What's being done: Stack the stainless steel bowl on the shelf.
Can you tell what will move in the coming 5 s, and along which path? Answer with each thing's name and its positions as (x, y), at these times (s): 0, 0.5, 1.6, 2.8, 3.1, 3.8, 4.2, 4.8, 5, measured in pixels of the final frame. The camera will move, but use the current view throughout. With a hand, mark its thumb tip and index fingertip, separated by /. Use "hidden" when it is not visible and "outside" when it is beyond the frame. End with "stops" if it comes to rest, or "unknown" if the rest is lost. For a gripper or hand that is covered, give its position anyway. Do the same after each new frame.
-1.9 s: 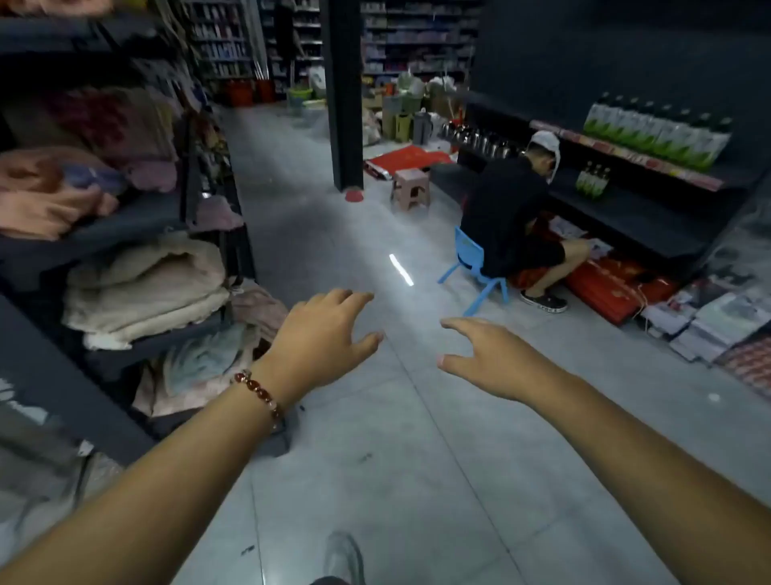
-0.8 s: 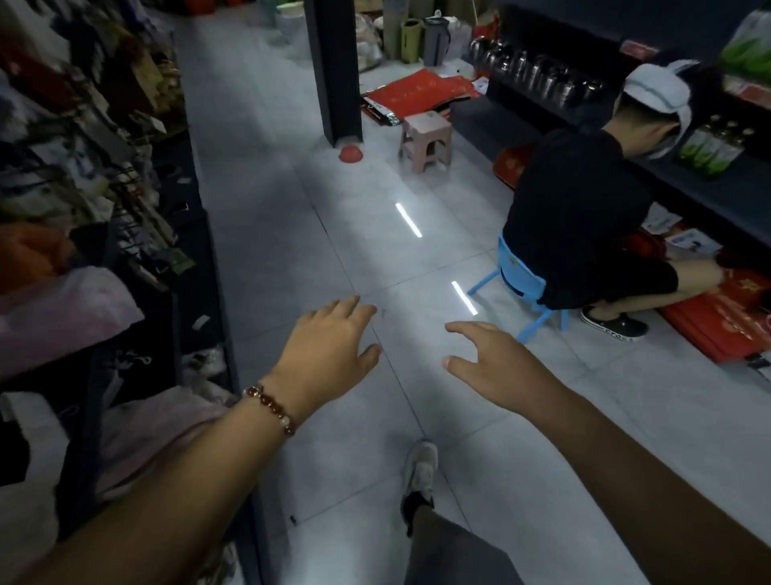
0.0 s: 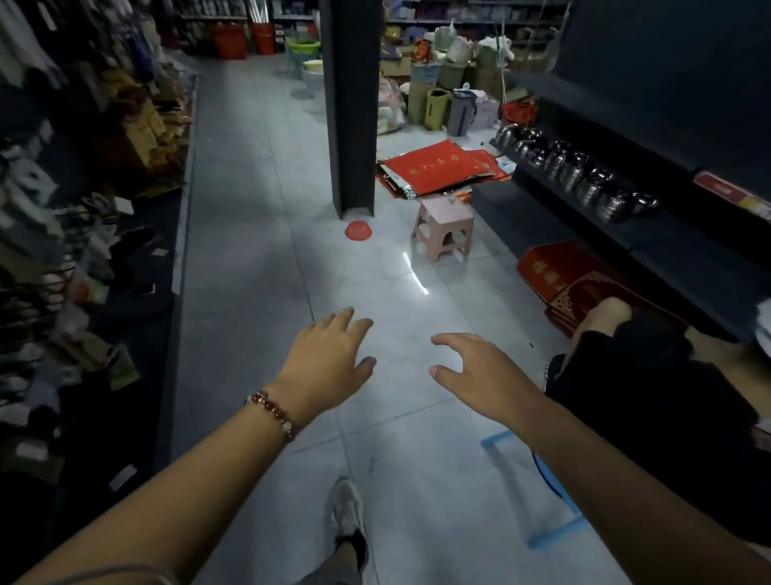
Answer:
left hand: (376, 354)/(369, 313) (388, 198)/(388, 176) (449, 93)/(445, 86) (513, 78)/(516, 73) (505, 105)/(507, 104) (498, 134)/(502, 129) (498, 133)/(502, 122) (500, 133)/(505, 122) (501, 128)/(504, 115)
right hand: (432, 367)/(431, 337) (430, 215)/(436, 203) (467, 101)/(471, 100) (523, 83)/(534, 78) (513, 109)/(522, 103) (498, 140)/(508, 132) (499, 135)/(509, 125) (503, 136)/(518, 124) (504, 130)/(518, 116)

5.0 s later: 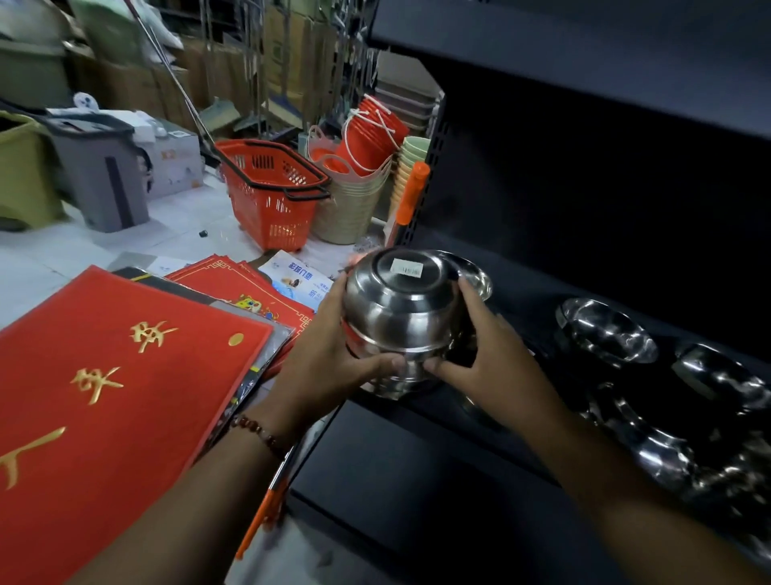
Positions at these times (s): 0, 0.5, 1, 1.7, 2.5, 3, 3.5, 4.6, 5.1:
wide steel bowl with white sticker: (402, 302) (490, 299) (482, 331) (486, 263) (469, 273) (496, 288) stops
wide steel bowl with white sticker: hidden (412, 345) (412, 345) (412, 345) (412, 345) (412, 345) (404, 332) (471, 307) (524, 353)
left hand: (411, 364)/(374, 270) (444, 422)/(426, 290) (460, 396)/(428, 337) (463, 286)/(452, 251) (440, 281)/(422, 278) (409, 388)/(398, 316) (416, 389)/(395, 298) (478, 377)/(441, 254) (529, 472)/(555, 341)
right hand: (422, 361)/(460, 268) (564, 272)/(516, 292) (496, 386)/(527, 312) (487, 295)/(497, 278) (470, 304)/(472, 284) (424, 373)/(436, 309) (417, 382)/(439, 305) (515, 346)/(531, 271) (583, 322)/(577, 356)

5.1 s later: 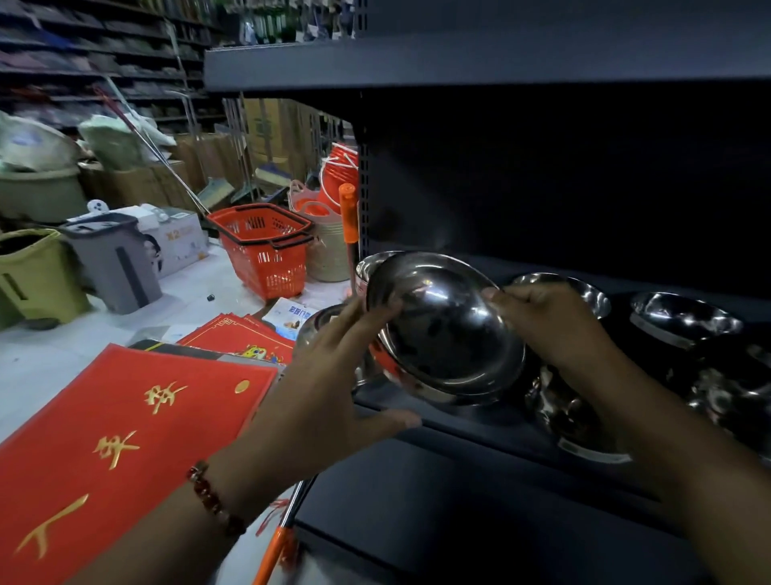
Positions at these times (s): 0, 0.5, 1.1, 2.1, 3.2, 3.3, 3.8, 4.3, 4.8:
wide steel bowl with white sticker: (443, 327) (410, 324) (413, 268) (400, 262) stops
wide steel bowl with white sticker: (325, 334) (325, 334) (325, 334) (325, 334) (325, 334) (292, 333) (329, 354) (375, 382) (385, 381)
left hand: (418, 424)/(405, 295) (389, 355)/(373, 313) (392, 298)/(377, 261) (385, 289)/(377, 258) (342, 391)/(309, 317) (340, 387)/(304, 312) (305, 342)/(323, 338) (328, 392)/(310, 308) (386, 454)/(358, 361)
right hand: (481, 284)/(495, 319) (425, 367)/(428, 284) (421, 302)/(422, 281) (410, 296)/(409, 260) (353, 394)/(333, 319) (363, 394)/(336, 315) (395, 319)/(383, 276) (431, 356)/(411, 358) (430, 352)/(424, 361)

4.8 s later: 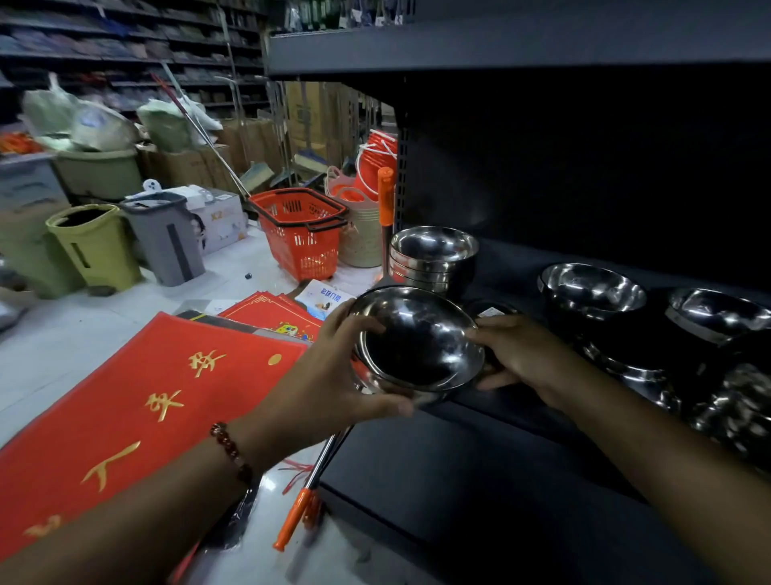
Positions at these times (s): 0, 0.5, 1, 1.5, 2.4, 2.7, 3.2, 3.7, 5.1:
wide steel bowl with white sticker: (416, 343) (405, 318) (425, 261) (433, 222) (434, 238) stops
wide steel bowl with white sticker: (494, 320) (494, 320) (494, 320) (494, 320) (494, 320) (494, 320) (499, 337) (501, 309) (491, 339)
left hand: (411, 413)/(389, 329) (400, 357)/(377, 327) (433, 291)/(397, 251) (436, 243)/(404, 216) (438, 289)/(420, 245) (488, 385)/(476, 301) (507, 394)/(481, 313) (485, 367)/(458, 287) (475, 401)/(455, 308)
right hand: (457, 327)/(451, 335) (420, 368)/(421, 303) (427, 300)/(437, 278) (437, 250)/(444, 227) (455, 302)/(463, 254) (482, 342)/(499, 294) (484, 360)/(492, 301) (514, 349)/(524, 270) (526, 319)/(508, 336)

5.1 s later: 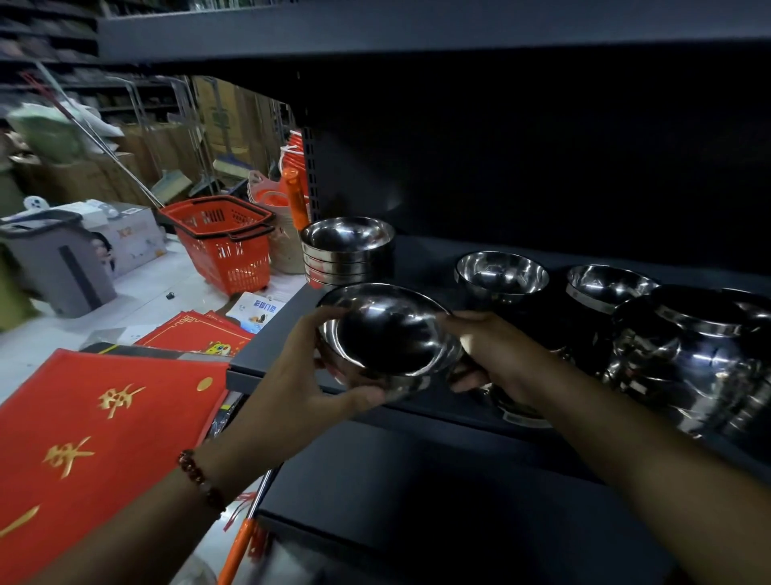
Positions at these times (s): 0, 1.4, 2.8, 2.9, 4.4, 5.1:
wide steel bowl with white sticker: (388, 339) (351, 217) (349, 228) stops
small shiny steel bowl: (524, 398) (524, 398) (524, 398) (524, 398) (518, 360) (497, 351)
left hand: (381, 404)/(354, 310) (336, 249)/(297, 218) (435, 353)/(412, 299) (482, 381)/(453, 311) (437, 317)/(497, 357) (504, 403)/(469, 346)
right hand: (434, 311)/(419, 330) (351, 254)/(371, 214) (455, 362)/(458, 290) (494, 369)/(504, 298) (553, 351)/(540, 349) (544, 333)/(536, 315)

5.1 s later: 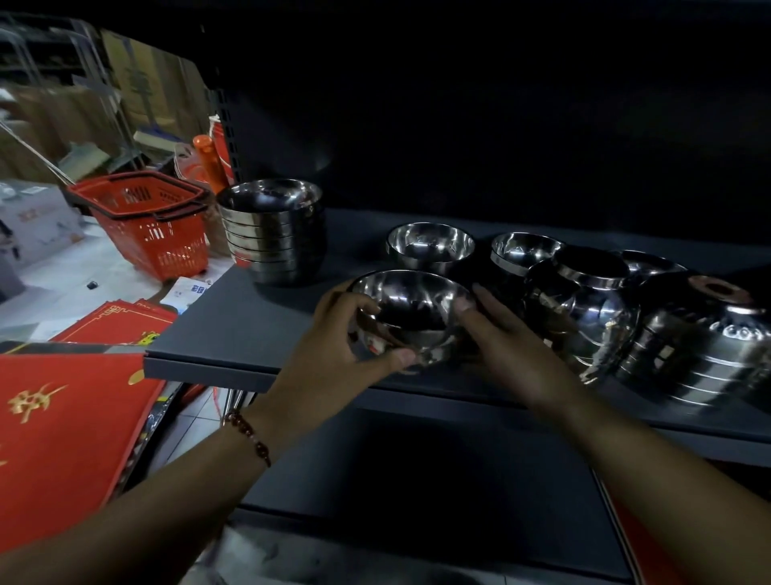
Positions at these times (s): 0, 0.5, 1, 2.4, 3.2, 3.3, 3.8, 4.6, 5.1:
small shiny steel bowl: (407, 315) (410, 281) (427, 212) (414, 233) stops
small shiny steel bowl: (583, 294) (583, 294) (583, 294) (583, 294) (528, 295) (499, 294) (465, 271) (630, 343) (594, 335)
left hand: (417, 364)/(386, 313) (410, 311)/(381, 280) (424, 242)/(389, 197) (433, 306)/(417, 252) (535, 354)/(499, 246) (506, 358)/(470, 247) (483, 337)/(430, 222) (601, 431)/(616, 307) (625, 395)/(577, 319)
right hand: (455, 296)/(452, 280) (420, 314)/(440, 252) (431, 245)/(458, 201) (440, 314)/(454, 246) (546, 337)/(575, 284) (522, 349)/(548, 288) (497, 339)/(529, 248) (682, 335)/(664, 370) (655, 356)/(656, 296)

